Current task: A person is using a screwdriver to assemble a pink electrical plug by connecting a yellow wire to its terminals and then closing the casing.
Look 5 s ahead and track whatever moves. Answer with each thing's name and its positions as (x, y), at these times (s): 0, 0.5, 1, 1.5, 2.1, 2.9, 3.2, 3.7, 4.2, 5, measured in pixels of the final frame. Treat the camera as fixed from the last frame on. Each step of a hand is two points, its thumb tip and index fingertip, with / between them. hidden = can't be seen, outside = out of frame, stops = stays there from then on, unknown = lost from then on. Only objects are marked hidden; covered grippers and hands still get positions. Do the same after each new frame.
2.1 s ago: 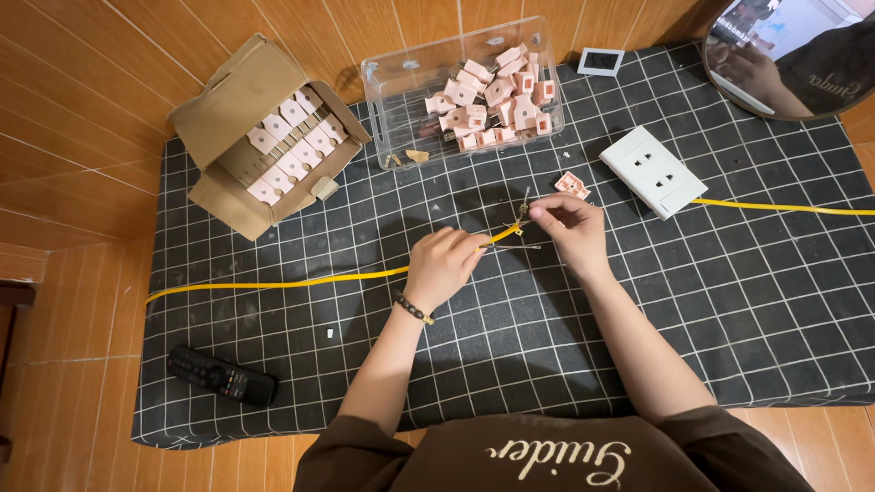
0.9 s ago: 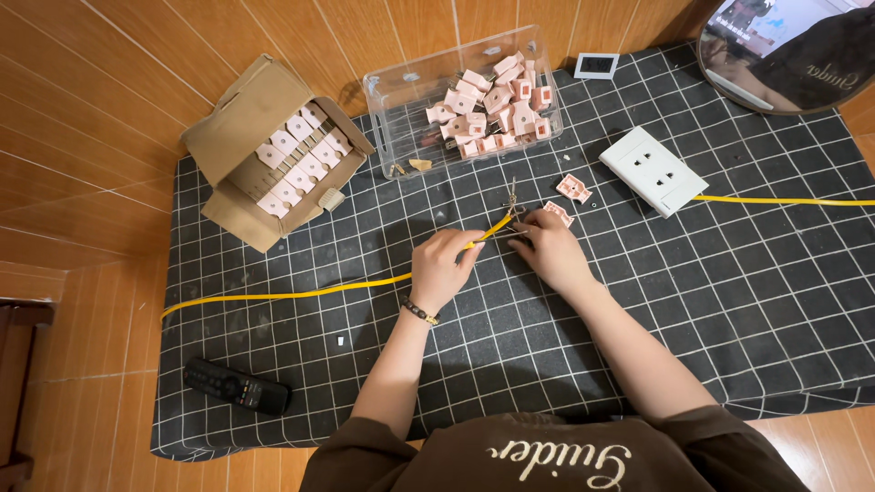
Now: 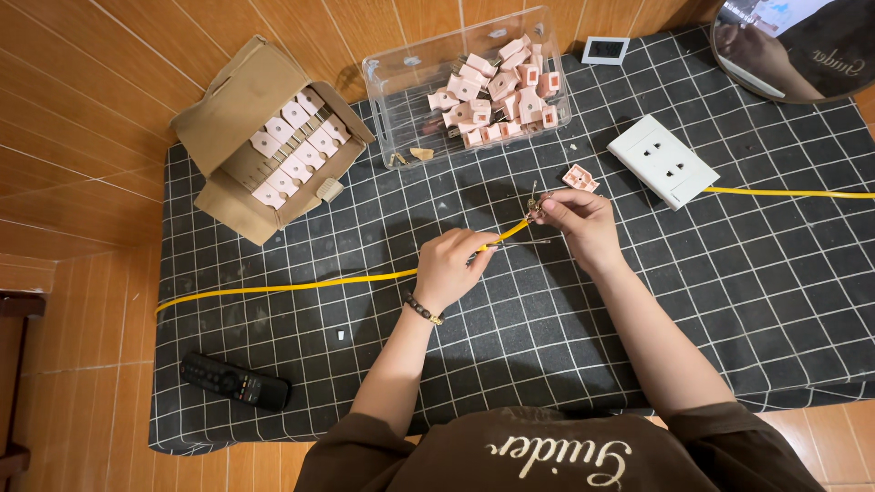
yellow-handled screwdriver: (492, 246) (480, 246) (476, 244) (479, 247) (464, 231) (465, 233) (470, 233) (474, 231) stops
left hand: (492, 246)/(497, 239) (490, 246)/(495, 236) (491, 247)/(491, 233) (494, 247)/(497, 231) (464, 235)/(464, 223) (467, 235)/(474, 225) (473, 234)/(478, 220) (471, 233)/(479, 217) (475, 237)/(486, 231) (477, 235)/(484, 222)

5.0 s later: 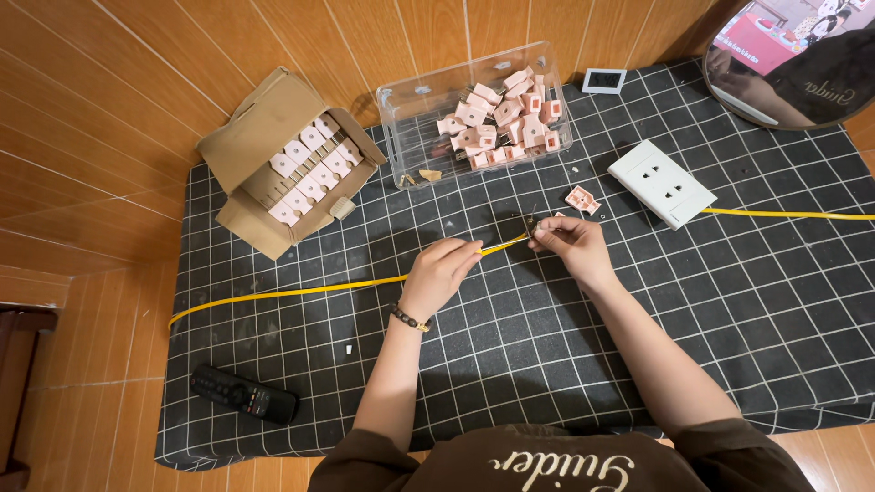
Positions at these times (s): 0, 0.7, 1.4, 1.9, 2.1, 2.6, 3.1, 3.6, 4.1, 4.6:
yellow electrical wire: (355, 284) (348, 286) (363, 294) (371, 304) (371, 306) (369, 311) stops
yellow-handled screwdriver: (483, 251) (444, 238) stops
pink plug casing half: hidden hidden (565, 223) (569, 219) (569, 207) (551, 217) (548, 218) (545, 221) (547, 224) (541, 227)
left hand: (482, 251)/(489, 239) (454, 238)/(454, 231) (496, 258)/(511, 238) (509, 266)/(527, 248) (506, 263)/(525, 245) (501, 264)/(523, 246) (498, 264)/(520, 245) (497, 263)/(515, 245) (499, 265)/(514, 248) (505, 269)/(518, 252)
right hand: (531, 227)/(533, 225) (523, 232)/(524, 229) (583, 198)/(582, 184) (554, 223)/(563, 213) (555, 210)/(560, 203) (544, 227)/(533, 205) (539, 233)/(532, 204) (533, 231)/(530, 204) (541, 218)/(529, 211) (548, 211)/(527, 209)

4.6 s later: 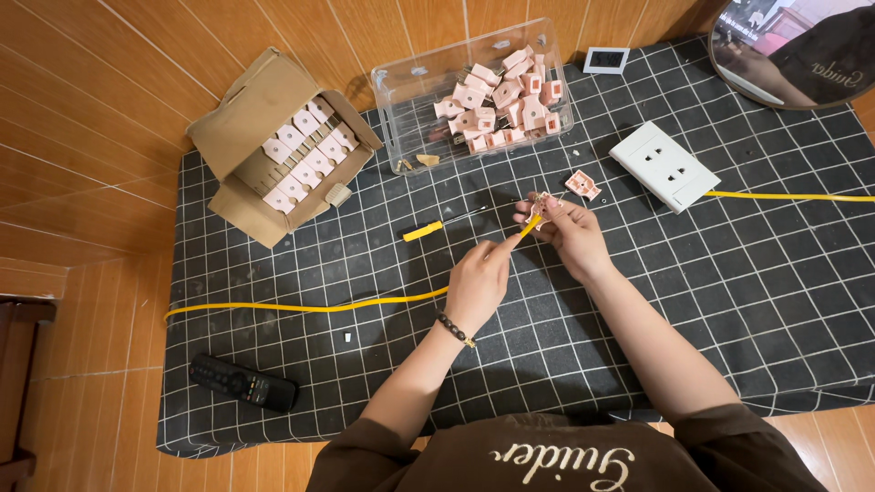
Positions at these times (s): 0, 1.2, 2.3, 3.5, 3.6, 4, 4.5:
yellow electrical wire: (368, 302) (362, 308) (358, 315) (357, 318) (358, 319) (361, 322) (366, 319)
pink plug casing half: (540, 212) (518, 234) (511, 256) (507, 262) (508, 262) (508, 264) (516, 257)
left hand: (504, 254)/(517, 237) (519, 249)/(521, 239) (508, 247)/(511, 235) (508, 247)/(512, 234) (511, 249)/(515, 235) (516, 246)/(521, 232) (516, 241)/(523, 209)
right hand: (547, 195)/(525, 194) (516, 225)/(499, 227) (502, 257)/(496, 257) (497, 263)/(488, 256) (497, 265)/(490, 260) (491, 264)/(486, 269) (499, 242)/(496, 249)

